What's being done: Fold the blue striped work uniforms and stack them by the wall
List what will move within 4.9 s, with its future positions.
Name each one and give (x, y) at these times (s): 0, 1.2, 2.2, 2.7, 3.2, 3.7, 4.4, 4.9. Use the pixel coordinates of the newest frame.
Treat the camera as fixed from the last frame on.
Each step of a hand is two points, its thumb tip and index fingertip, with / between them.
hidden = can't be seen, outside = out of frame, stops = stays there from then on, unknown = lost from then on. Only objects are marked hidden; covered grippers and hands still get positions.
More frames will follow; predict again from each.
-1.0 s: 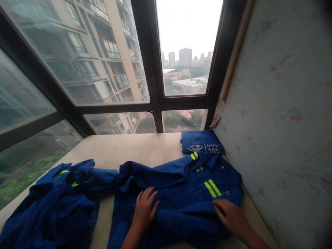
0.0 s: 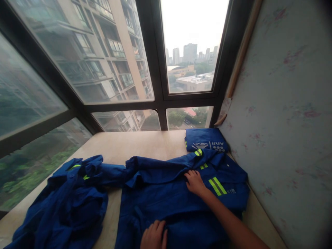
blue work jacket with yellow stripes: (181, 201) (176, 193) (175, 191) (174, 191) (174, 195) (180, 200) (186, 203) (186, 207)
left hand: (163, 227)/(166, 222) (203, 186)/(203, 177) (211, 170)/(211, 169) (212, 170)/(207, 168) (231, 192)/(232, 193) (193, 201)/(199, 197) (129, 209)/(134, 207) (134, 221)/(140, 221)
right hand: (187, 181)/(184, 176) (209, 163)/(211, 164) unknown

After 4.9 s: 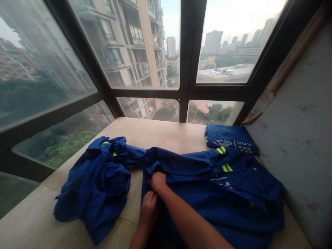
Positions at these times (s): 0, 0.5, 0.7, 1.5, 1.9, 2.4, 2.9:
blue work jacket with yellow stripes: (205, 197) (198, 197) (196, 196) (203, 190) (208, 188) (232, 168) (218, 186)
left hand: (154, 198)/(160, 199) (128, 214)/(130, 210) (135, 200)/(135, 195) (211, 173)/(213, 162) (214, 153)/(210, 148) (189, 121)/(176, 108) (201, 196)/(203, 187)

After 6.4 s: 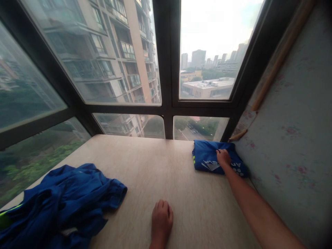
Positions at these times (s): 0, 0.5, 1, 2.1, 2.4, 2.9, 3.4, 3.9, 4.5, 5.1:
blue work jacket with yellow stripes: (218, 158) (226, 179) hidden (185, 218) (186, 218) (190, 212) (190, 218) (193, 227) (200, 227) (196, 219)
left hand: (167, 208)/(169, 211) (168, 207)/(168, 211) (177, 213)/(177, 213) (90, 246)/(93, 236) (162, 235)/(157, 216) (170, 229)/(167, 216) outside (146, 247)/(145, 232) (176, 202)/(179, 192) (180, 193)/(178, 187)
right hand: (217, 151)/(217, 151) (230, 209)/(231, 202) unknown

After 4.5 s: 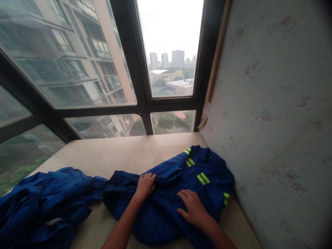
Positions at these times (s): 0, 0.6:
left hand: (154, 183)/(156, 175) (155, 174)/(154, 171)
right hand: (181, 211)/(177, 197) (174, 226)/(169, 227)

